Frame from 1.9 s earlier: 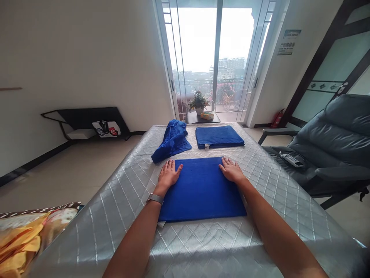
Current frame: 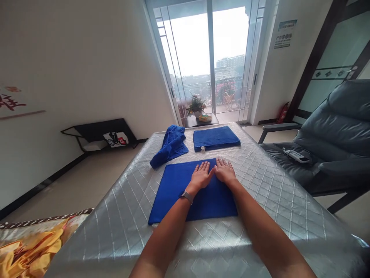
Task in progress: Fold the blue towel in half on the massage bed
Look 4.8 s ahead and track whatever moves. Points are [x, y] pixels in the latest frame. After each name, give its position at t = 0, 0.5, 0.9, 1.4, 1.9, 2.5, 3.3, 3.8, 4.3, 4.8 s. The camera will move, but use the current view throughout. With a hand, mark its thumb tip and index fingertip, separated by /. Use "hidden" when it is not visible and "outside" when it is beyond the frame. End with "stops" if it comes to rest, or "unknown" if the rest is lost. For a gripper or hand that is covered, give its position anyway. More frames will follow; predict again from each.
left hand: [213, 170]/[210, 163] [176, 168]/[171, 164] [176, 168]/[170, 164] [176, 168]/[169, 163] [216, 175]/[212, 166] [178, 177]/[171, 171] [179, 176]/[173, 170] [177, 176]/[170, 169] [219, 178]/[216, 170] [179, 184]/[173, 176]
right hand: [215, 166]/[216, 159] [216, 166]/[217, 159] [216, 166]/[218, 159] [216, 166]/[218, 159] [216, 166]/[217, 159] [216, 166]/[218, 159] [217, 167]/[218, 159] [217, 176]/[219, 167] stops

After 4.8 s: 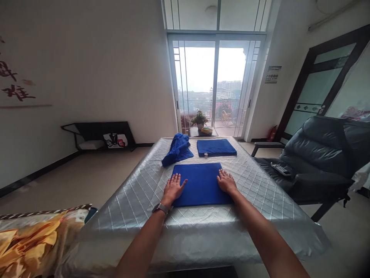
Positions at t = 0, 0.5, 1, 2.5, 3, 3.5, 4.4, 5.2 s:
right hand: [218, 176]/[219, 170] [219, 188]/[221, 180] [220, 189]/[221, 180] [222, 197]/[222, 187] [222, 197]/[223, 187] [223, 197]/[223, 187] [219, 189]/[221, 180] [221, 190]/[222, 181]

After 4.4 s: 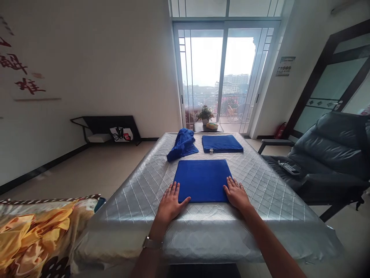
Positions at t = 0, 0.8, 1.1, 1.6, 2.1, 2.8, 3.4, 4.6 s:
left hand: [189, 197]/[178, 183] [228, 186]/[222, 177] [205, 186]/[198, 177] [191, 191]/[182, 179] [191, 200]/[182, 186] [188, 211]/[182, 194] [179, 219]/[178, 205] [183, 203]/[180, 190]

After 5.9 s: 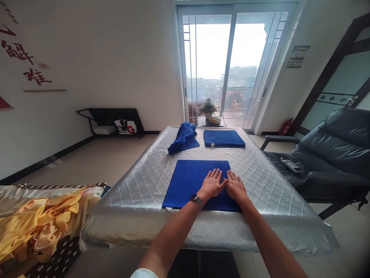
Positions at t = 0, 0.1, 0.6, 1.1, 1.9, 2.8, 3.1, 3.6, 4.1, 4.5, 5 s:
left hand: [226, 180]/[222, 172] [219, 180]/[214, 171] [186, 178]/[179, 170] [186, 178]/[180, 170] [229, 169]/[224, 163] [189, 165]/[182, 160] [189, 165]/[182, 160] unknown
right hand: [225, 180]/[228, 172] [225, 180]/[228, 172] [225, 179]/[228, 172] [222, 166]/[225, 161] [223, 168]/[225, 162] [223, 167]/[226, 161] [223, 167]/[226, 161] [223, 167]/[226, 161] [223, 167]/[226, 161] [223, 167]/[226, 161] [224, 171]/[225, 162]

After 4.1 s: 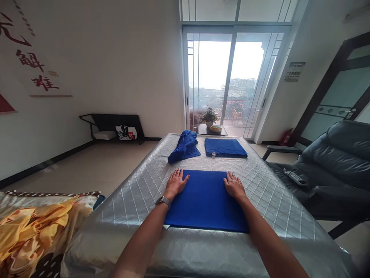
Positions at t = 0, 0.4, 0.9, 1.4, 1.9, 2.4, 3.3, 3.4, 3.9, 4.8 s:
left hand: [188, 176]/[182, 170] [188, 176]/[181, 170] [234, 180]/[231, 174] [200, 176]/[195, 170] unknown
right hand: [225, 179]/[227, 172] [224, 179]/[228, 172] [226, 183]/[226, 173] [225, 179]/[228, 172] [225, 179]/[228, 172] [225, 179]/[228, 173] [225, 183]/[226, 175] [225, 182]/[226, 175] [225, 181]/[227, 174] [226, 187]/[229, 179]

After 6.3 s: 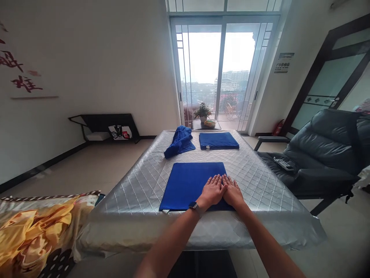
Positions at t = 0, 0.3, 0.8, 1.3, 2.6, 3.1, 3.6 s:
left hand: [225, 186]/[221, 177] [206, 190]/[201, 180] [184, 193]/[178, 182] [214, 194]/[210, 182] [178, 192]/[172, 181] stops
right hand: [222, 186]/[222, 177] [221, 185]/[223, 176] [221, 188]/[223, 178] [221, 192]/[222, 182] [223, 193]/[223, 182] [224, 188]/[224, 178] [216, 169]/[220, 163]

